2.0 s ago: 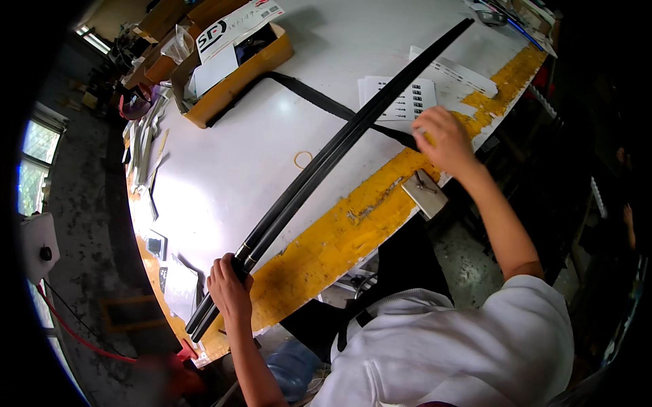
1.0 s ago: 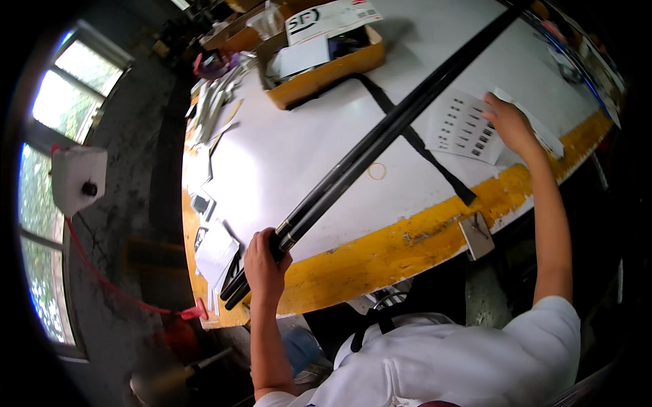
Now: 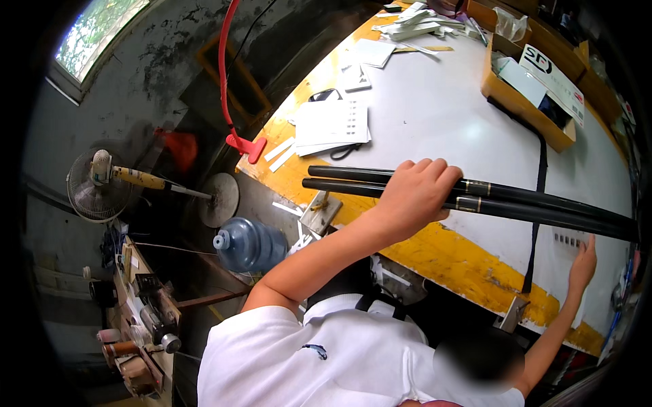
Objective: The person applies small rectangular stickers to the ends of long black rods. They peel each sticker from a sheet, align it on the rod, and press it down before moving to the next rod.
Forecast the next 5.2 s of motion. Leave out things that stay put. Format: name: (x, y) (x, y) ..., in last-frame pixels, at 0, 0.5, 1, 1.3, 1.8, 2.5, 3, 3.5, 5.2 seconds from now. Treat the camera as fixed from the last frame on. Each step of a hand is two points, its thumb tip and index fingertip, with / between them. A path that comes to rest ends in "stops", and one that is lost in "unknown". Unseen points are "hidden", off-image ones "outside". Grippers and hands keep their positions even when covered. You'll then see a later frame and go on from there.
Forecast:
long black rod with gold bands: (530, 213) (551, 217) (544, 209) (545, 207) (537, 197) (505, 218) (507, 212) (504, 212) (501, 218)
long black rod with gold bands: (532, 197) (554, 207) (550, 207) (552, 210) (541, 200) (501, 208) (505, 203) (502, 202) (497, 212)
stack of white sticker sheets: (566, 241) (438, 108) (361, 70) stops
banded bundle of narrow sticker strips: (580, 289) (580, 289) (580, 289) (580, 289) (580, 289) (580, 289) (577, 284) (567, 308) (583, 160)
left hand: (441, 204)/(453, 181) (459, 217)/(470, 185) (470, 198)/(477, 172) (471, 196)/(480, 169) (457, 190)/(466, 163) (420, 203)/(437, 183) (416, 203)/(433, 183) (414, 202)/(430, 182) (408, 196)/(430, 189)
right hand: (581, 243)/(587, 231) (458, 123)/(456, 113) (375, 83)/(374, 75) (373, 80)/(376, 78) (389, 107)/(394, 97) (549, 274)/(555, 267) (570, 292)/(581, 291) (561, 312)/(567, 312) (584, 184)/(593, 171)

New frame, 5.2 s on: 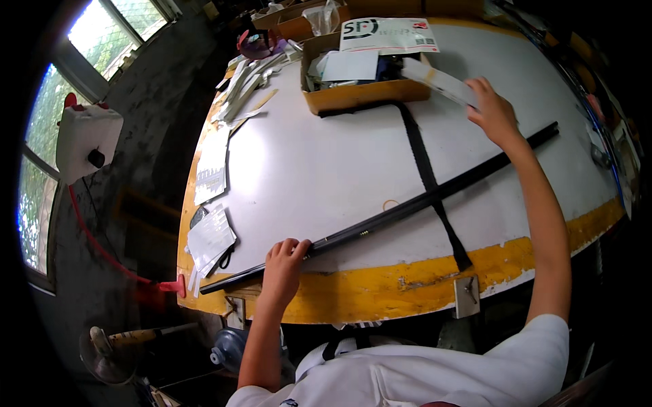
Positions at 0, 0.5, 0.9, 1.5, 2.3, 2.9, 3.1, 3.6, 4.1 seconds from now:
long black rod with gold bands: (397, 216) (385, 229) (359, 235) (378, 281) (355, 317) (358, 310) (352, 311) (361, 307) (346, 306)
long black rod with gold bands: (395, 210) (390, 225) (370, 227) (355, 226) stops
banded bundle of narrow sticker strips: (450, 86) (363, 75) hidden hidden hidden hidden hidden hidden hidden
left hand: (292, 261)/(306, 243) (294, 268)/(302, 250) (287, 261)/(293, 251) (299, 306)/(287, 284) (283, 325)/(276, 311) (281, 322)/(301, 315) (276, 321)/(296, 313) (273, 310)/(278, 299) (269, 310)/(271, 298)
right hand: (471, 107)/(472, 85) (380, 76)/(371, 68) (387, 149)/(379, 131) (485, 252)/(475, 242) (471, 300)/(465, 290) (462, 298)/(455, 288) (455, 299)/(449, 291) (438, 295)/(433, 289) (438, 295)/(432, 285)

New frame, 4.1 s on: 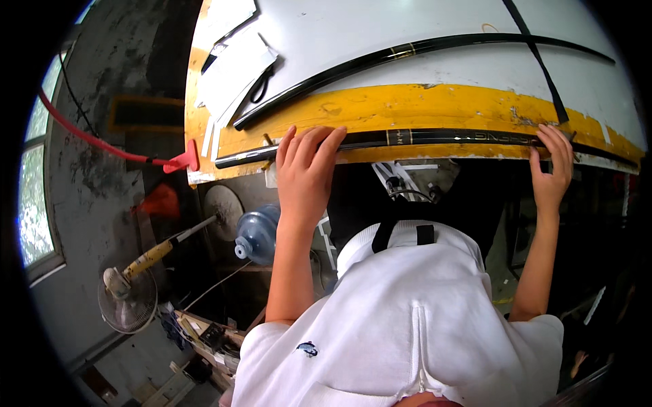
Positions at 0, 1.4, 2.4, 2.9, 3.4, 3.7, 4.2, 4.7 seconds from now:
long black rod with gold bands: (453, 136) (452, 137) (562, 142) stops
white sheet of gold lettering stickers: (236, 71) (241, 65) (458, 169) (468, 146) (447, 159) (439, 162) (435, 173) (433, 183)
left hand: (334, 150)/(342, 128) (245, 97)/(242, 84) (439, 221)/(387, 66) (367, 208)/(416, 136) (400, 209)/(440, 146) (390, 212)/(432, 143) (387, 225)/(431, 143) (391, 227)/(438, 144)
right hand: (537, 147)/(539, 130) (475, 116)/(464, 107) (499, 171)/(499, 132) (527, 178)/(544, 127) (505, 164)/(536, 119) (502, 163)/(525, 134) (490, 167)/(514, 137) (494, 165)/(511, 140)

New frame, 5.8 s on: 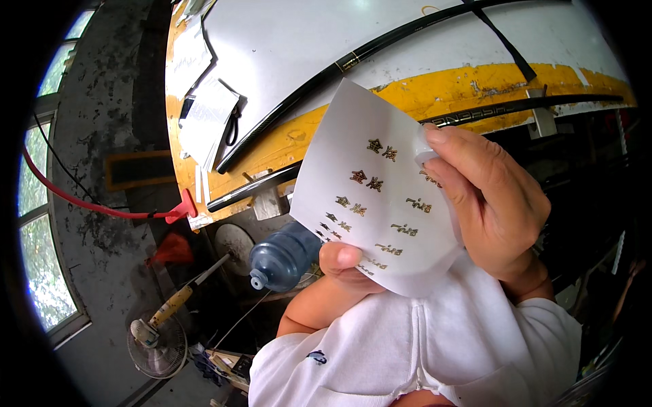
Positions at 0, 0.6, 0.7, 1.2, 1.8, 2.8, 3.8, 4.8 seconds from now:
long black rod with gold bands: (464, 116) (464, 116) (464, 116) (464, 116) (464, 116) (464, 116) (458, 124) (551, 42)
white sheet of gold lettering stickers: (375, 193) (373, 188) (377, 186) (375, 183) (236, 113) (258, 88) stops
clear sticker with gold lettering: hidden (423, 166) (426, 168) (431, 176) (439, 126) (388, 166) (484, 174) (532, 178)
left hand: (347, 257)/(392, 146) (336, 235)/(381, 151) (336, 231)/(381, 153) (326, 202)/(368, 164) (207, 120)/(208, 114) (352, 181)/(329, 150) (386, 189)/(377, 162) (523, 187)/(516, 168)
right hand: (432, 161)/(442, 132) (430, 165)/(438, 139) (432, 162)/(439, 138) (448, 159)/(454, 144) (452, 128)/(459, 102) (399, 162)/(403, 149) (497, 164)/(504, 156) (546, 179)/(552, 154)

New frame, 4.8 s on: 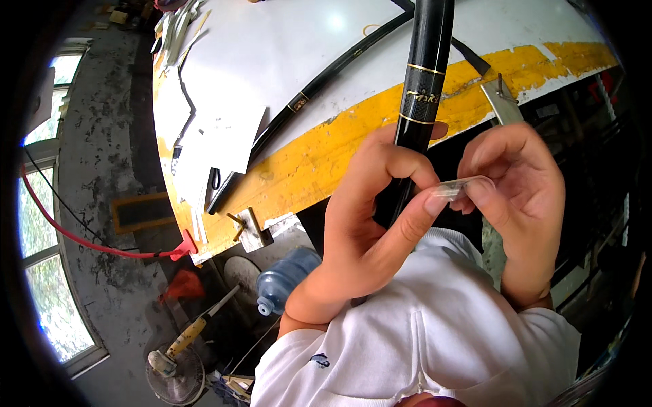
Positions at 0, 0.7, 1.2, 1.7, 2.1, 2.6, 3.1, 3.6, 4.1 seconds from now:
long black rod with gold bands: (432, 36) (432, 34) (411, 33) (399, 33) (401, 34) (418, 38) (421, 40) (421, 40) (408, 47)
clear sticker with gold lettering: (455, 188) (412, 166) (367, 164) (359, 176) (360, 154) (377, 149) (382, 155) (381, 162) (371, 174)
left hand: (445, 199)/(434, 182) (405, 192)/(388, 123) (335, 187)/(322, 149) (304, 182)/(311, 163) (311, 170)/(319, 161) (321, 162)/(335, 163) (323, 169)/(335, 172) (327, 174)/(338, 177) (323, 170)/(330, 179)
right hand: (473, 185)/(482, 155) (437, 152)/(458, 145) (396, 141)/(422, 139) (386, 166)/(411, 145) (390, 150)/(413, 139) (401, 149)/(429, 142) (414, 156)/(442, 147) (406, 164)/(439, 145) (386, 160)/(412, 148)

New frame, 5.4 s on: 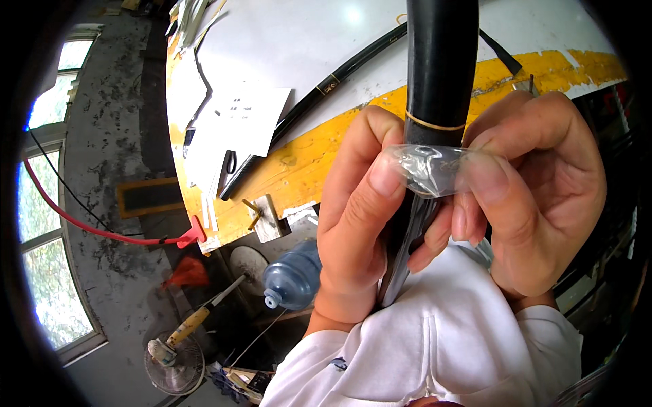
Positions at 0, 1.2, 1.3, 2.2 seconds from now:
long black rod with gold bands: (443, 51) (413, 47) (414, 47) (434, 54)
clear sticker with gold lettering: (433, 169) (418, 136) (418, 136) (434, 148)
left hand: (397, 149)/(398, 161) (360, 146)/(401, 153) (360, 148)/(399, 152) (393, 173)/(410, 147)
right hand: (482, 151)/(492, 152) (487, 208)/(483, 127) (478, 200)/(482, 130) (463, 164)/(470, 157)

